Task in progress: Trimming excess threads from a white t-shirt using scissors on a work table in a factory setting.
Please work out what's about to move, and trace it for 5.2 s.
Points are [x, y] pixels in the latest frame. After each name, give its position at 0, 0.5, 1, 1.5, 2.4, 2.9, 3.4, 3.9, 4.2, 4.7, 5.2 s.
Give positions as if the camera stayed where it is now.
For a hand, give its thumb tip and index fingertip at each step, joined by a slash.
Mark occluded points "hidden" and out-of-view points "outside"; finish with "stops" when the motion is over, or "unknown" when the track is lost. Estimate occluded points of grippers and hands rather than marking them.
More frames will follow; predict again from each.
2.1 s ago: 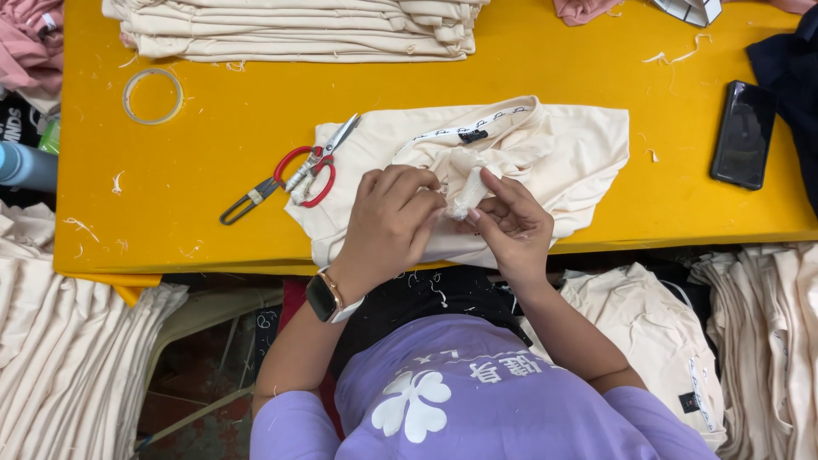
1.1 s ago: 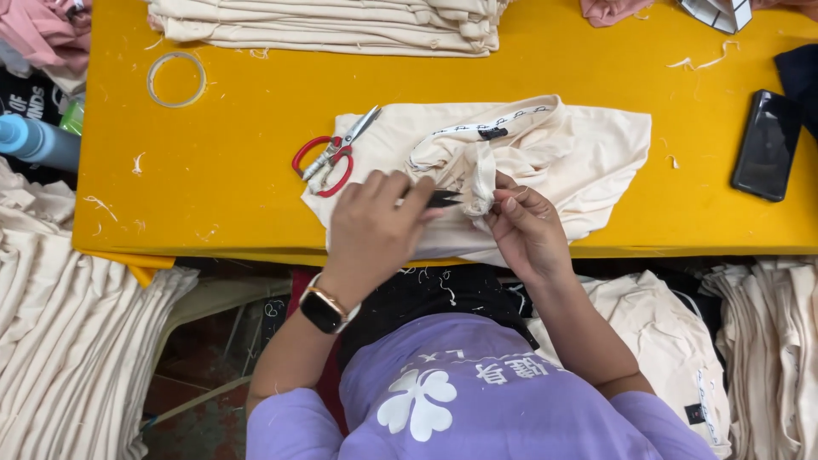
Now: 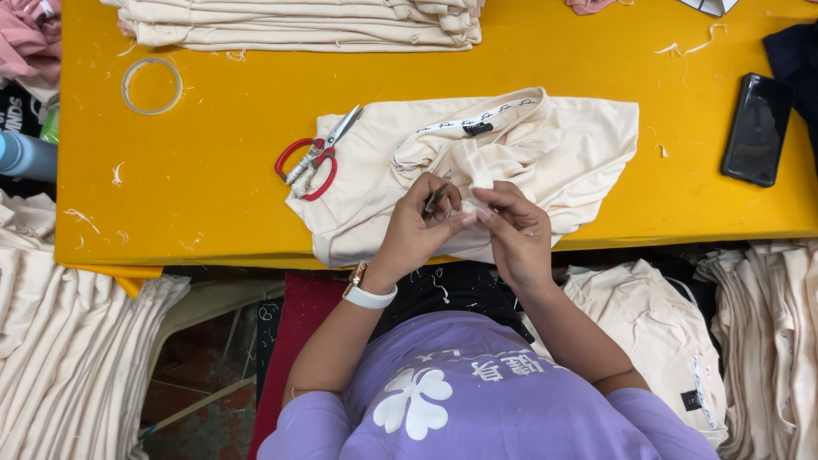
black thread snips: [432, 202] [439, 205] [455, 195] [449, 191] [446, 209] [449, 198] [445, 187] [442, 196] [435, 190] [437, 201] [457, 211]
left hand: [474, 220]/[451, 205] [473, 210]/[457, 203] [476, 199]/[470, 195] [472, 196]/[472, 192] [468, 212]/[457, 198] [472, 199]/[471, 195] [467, 196]/[469, 193] [473, 200]/[468, 190] [458, 191]/[457, 188] [474, 205]/[466, 189] [465, 220]/[456, 200]
right hand: [480, 213]/[481, 192] [485, 213]/[504, 179] [478, 214]/[500, 184] [478, 213]/[499, 178] stops

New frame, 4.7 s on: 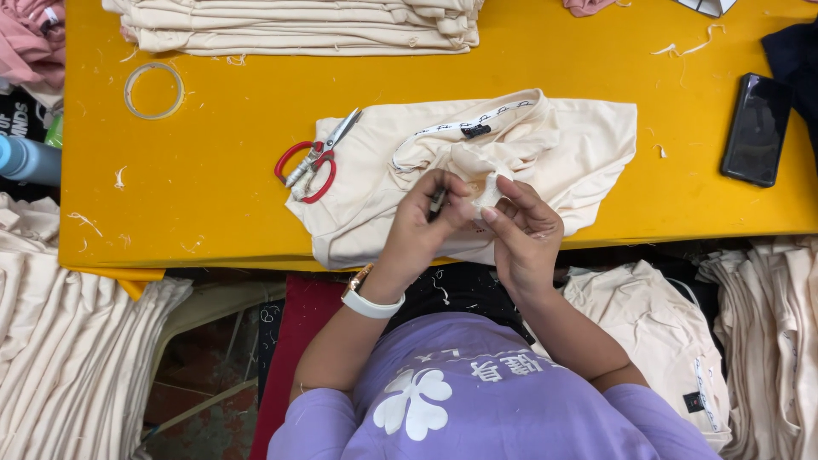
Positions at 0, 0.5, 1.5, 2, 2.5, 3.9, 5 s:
cream t-shirt: [476, 169] [475, 168] [477, 169] [477, 168] [475, 169] [513, 207] [456, 119]
black thread snips: [436, 201] [456, 211] [472, 205] [439, 199] [411, 170] [222, 181] [222, 181]
left hand: [473, 205]/[465, 190] [464, 220]/[455, 200] [472, 212]/[470, 203] [476, 205]/[469, 187] [440, 168]/[436, 160] [286, 247]/[287, 247] [352, 196]/[356, 172]
right hand: [483, 213]/[502, 179] [483, 211]/[504, 178] [483, 211]/[504, 179] [479, 211]/[502, 177] [483, 209]/[502, 174] [777, 211]/[774, 192] [511, 226]/[507, 195]

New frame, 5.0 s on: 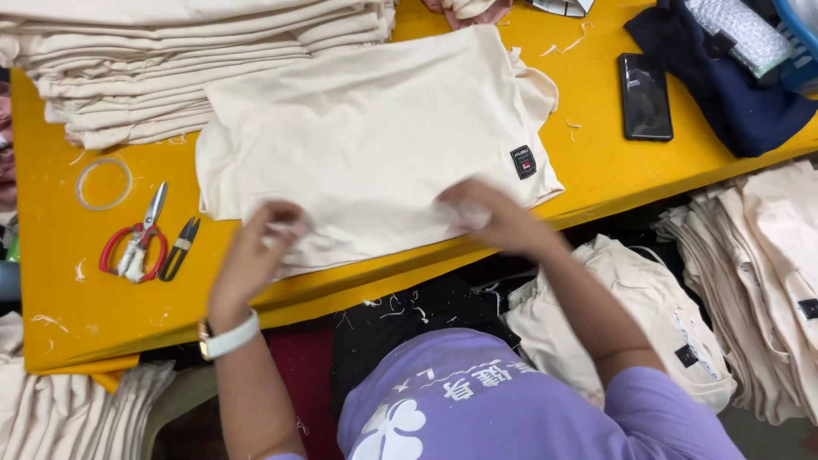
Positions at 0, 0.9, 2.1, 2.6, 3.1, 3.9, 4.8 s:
cream t-shirt: [381, 147] [387, 143] [392, 142] [392, 145] [386, 148] [398, 143] [400, 142]
black thread snips: [179, 249] [179, 249] [305, 198] [335, 193] [312, 186] [310, 188] [313, 178]
left hand: [301, 234]/[303, 213] [244, 238]/[227, 224] [322, 197]/[316, 200] [339, 203]/[332, 196] [323, 191]/[316, 175] [325, 190]/[319, 184] [324, 181]/[325, 183]
right hand: [455, 231]/[445, 204] [402, 184]/[390, 179] [351, 200]/[344, 192] [356, 182]/[354, 185] [355, 173]/[350, 179] [348, 168]/[346, 172] [350, 165]/[348, 174]

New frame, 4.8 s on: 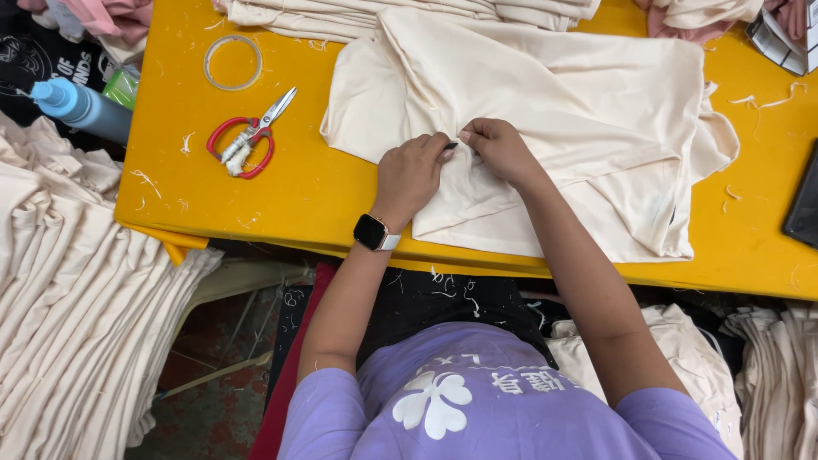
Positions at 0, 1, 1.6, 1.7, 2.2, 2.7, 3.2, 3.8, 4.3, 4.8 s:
right hand: [467, 138]/[460, 146] [466, 144]/[459, 142] [471, 145]/[471, 146] [471, 143]/[471, 147] [478, 137]/[470, 142] [494, 120]/[486, 119] [465, 127]/[464, 132] [467, 148]/[472, 148] [476, 145]/[471, 150] [473, 143]/[469, 148]

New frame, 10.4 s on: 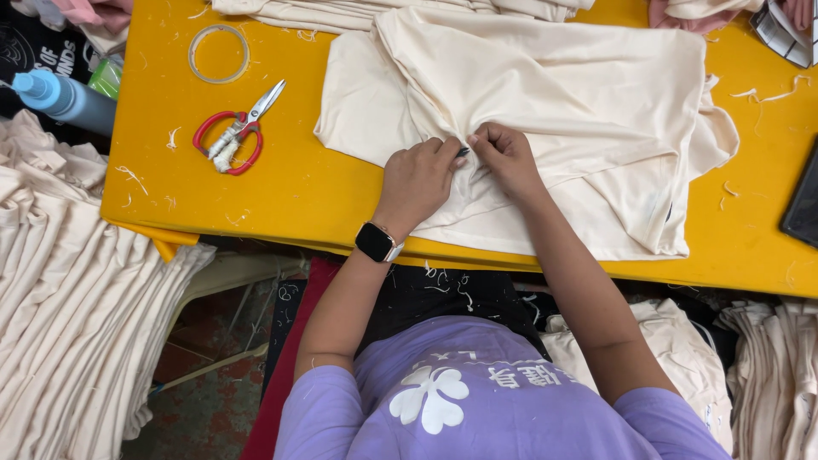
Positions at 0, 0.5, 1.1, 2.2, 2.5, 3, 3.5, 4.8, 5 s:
black thread snips: [460, 152] [455, 152] [449, 156] [447, 136] [461, 163] [469, 161] [474, 168] stops
left hand: [460, 157]/[453, 152] [461, 157]/[451, 156] [459, 161]/[449, 156] [446, 143]/[444, 142] [472, 168]/[458, 164] [471, 170]/[463, 160] stops
right hand: [472, 135]/[474, 149] [470, 137]/[471, 151] [475, 133]/[476, 147] [478, 138]/[482, 152] [481, 159]/[485, 162] [485, 156]/[485, 166] stops

